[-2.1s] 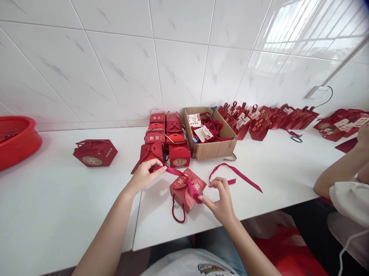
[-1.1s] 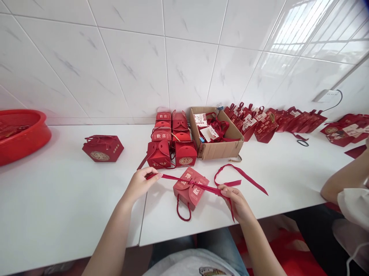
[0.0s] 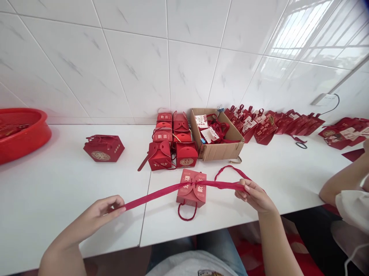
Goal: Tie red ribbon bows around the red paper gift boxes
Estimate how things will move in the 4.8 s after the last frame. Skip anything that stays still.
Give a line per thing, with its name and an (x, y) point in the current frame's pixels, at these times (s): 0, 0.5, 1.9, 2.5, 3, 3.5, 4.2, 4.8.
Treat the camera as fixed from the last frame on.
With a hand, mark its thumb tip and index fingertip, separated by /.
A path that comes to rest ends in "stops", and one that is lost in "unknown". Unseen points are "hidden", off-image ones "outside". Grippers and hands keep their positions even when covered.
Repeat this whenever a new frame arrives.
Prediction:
red paper gift box with cord handle: (192, 188) (193, 192) (190, 187) (189, 184) stops
red satin ribbon: (193, 183) (192, 184) (198, 180) (198, 177) (194, 176) (188, 172) (181, 172) (183, 172)
left hand: (128, 205)/(120, 214) (124, 154)/(122, 152) (196, 181)/(197, 171) (194, 180)/(195, 171) (181, 175)/(183, 172) (184, 173)/(184, 173) (174, 167)/(174, 171) (176, 171)/(179, 174)
right hand: (242, 184)/(246, 193) (248, 164)/(245, 172) (237, 176)/(237, 173) (254, 171)/(253, 170) (256, 173)/(256, 171) (193, 190)/(196, 165) (179, 191)/(180, 168) (188, 182)/(188, 170)

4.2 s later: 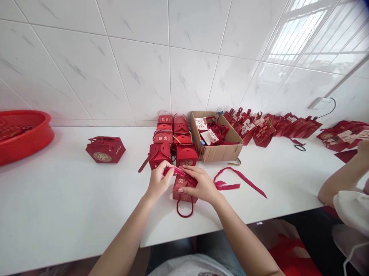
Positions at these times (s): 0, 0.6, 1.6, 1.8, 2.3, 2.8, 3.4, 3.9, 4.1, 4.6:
red satin ribbon: (181, 172) (183, 173) (181, 176) (182, 175) (188, 179) (188, 180) (190, 180) (190, 179) (192, 181) (189, 183)
left hand: (174, 168)/(174, 172) (176, 171)/(179, 174) (171, 171)/(176, 177) (171, 169)/(175, 176) (169, 192)/(159, 174) (149, 198)/(154, 190) (182, 148)/(176, 160) (184, 144)/(181, 153) (185, 168)/(180, 167) (182, 177)/(183, 182)
right hand: (179, 192)/(180, 169) (188, 183)/(188, 171) (194, 179)/(185, 170) (194, 179)/(187, 170) (215, 193)/(208, 197) (232, 173)/(230, 173) (218, 148)/(218, 150) (221, 139)/(219, 143) (213, 163)/(211, 154) (186, 194)/(188, 172)

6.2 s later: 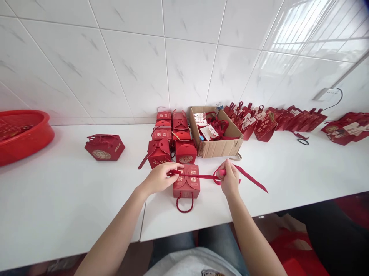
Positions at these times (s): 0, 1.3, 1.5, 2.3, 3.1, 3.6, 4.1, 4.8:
red satin ribbon: (193, 176) (187, 170) (187, 170) (196, 176) (194, 173) (190, 169) (188, 170) (187, 170)
left hand: (178, 175)/(183, 171) (186, 134)/(198, 133) (186, 134)/(198, 135) (189, 177)/(192, 177) (192, 170)/(189, 172) (186, 166)/(185, 169) (179, 174)/(174, 176) (180, 152)/(177, 150)
right hand: (228, 160)/(224, 170) (208, 147)/(204, 139) (209, 147)/(205, 139) (200, 169)/(204, 179) (197, 174)/(195, 169) (189, 174)/(188, 175) (188, 174)/(188, 174) (186, 173)/(188, 183)

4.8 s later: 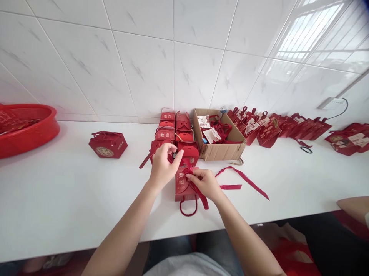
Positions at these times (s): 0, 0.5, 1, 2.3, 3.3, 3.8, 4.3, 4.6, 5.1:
red satin ribbon: (189, 171) (188, 171) (187, 173) (188, 172) (189, 176) (190, 175) (190, 176) (187, 178) (189, 175)
left hand: (184, 153)/(180, 151) (185, 175)/(183, 177) (187, 176)/(187, 175) (185, 175)/(184, 169) (184, 178)/(191, 178) (184, 177)/(189, 175) (185, 177)/(190, 176) (185, 176)/(189, 180) (188, 173)/(187, 176)
right hand: (188, 174)/(189, 184) (187, 176)/(192, 171) (188, 175)/(187, 172) (190, 175)/(188, 184) (199, 175)/(195, 164) (199, 175)/(193, 167) (196, 178)/(202, 183) (186, 182)/(196, 191) (196, 176)/(197, 168)

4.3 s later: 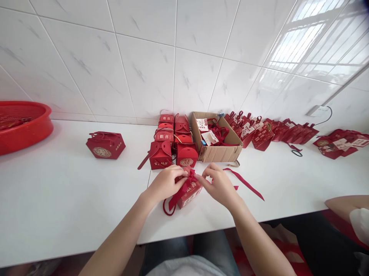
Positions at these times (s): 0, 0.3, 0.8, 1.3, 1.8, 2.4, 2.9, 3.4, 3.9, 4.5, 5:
red satin ribbon: (190, 176) (187, 179) (189, 176) (190, 177) (188, 178) (186, 179) (187, 179) (187, 179) (182, 182) (189, 179) (193, 177)
left hand: (185, 178)/(190, 177) (185, 177)/(189, 180) (188, 173)/(187, 176) (189, 174)/(191, 175) (185, 174)/(189, 169) (183, 171)/(185, 169) (183, 172)/(184, 175) (179, 174)/(181, 175) (179, 172)/(181, 169) (186, 174)/(188, 174) (192, 178)/(190, 179)
right hand: (196, 178)/(202, 183) (187, 182)/(196, 191) (196, 176)/(196, 169) (190, 178)/(194, 168) (185, 178)/(186, 163) (187, 181)/(184, 167) (193, 177)/(191, 176) (196, 179)/(197, 178) (196, 184)/(182, 183) (198, 177)/(189, 169) (200, 182)/(208, 191)

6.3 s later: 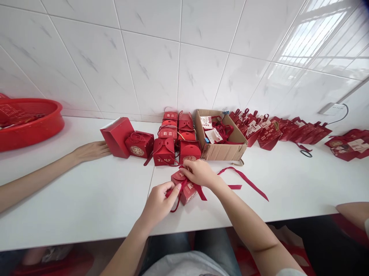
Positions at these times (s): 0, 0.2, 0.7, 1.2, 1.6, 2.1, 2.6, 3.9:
left hand: (181, 186)/(170, 199) (185, 193)/(176, 209) (181, 190)/(175, 190) (184, 170)/(181, 170) (183, 169)/(180, 173) (183, 170)/(183, 174) (183, 169)/(181, 173) (164, 175)/(170, 175)
right hand: (182, 170)/(186, 173) (182, 170)/(185, 173) (183, 170)/(188, 171) (199, 176)/(195, 169) (199, 177)/(188, 176) (203, 181)/(187, 179) (201, 183)/(187, 176) (223, 181)/(213, 174)

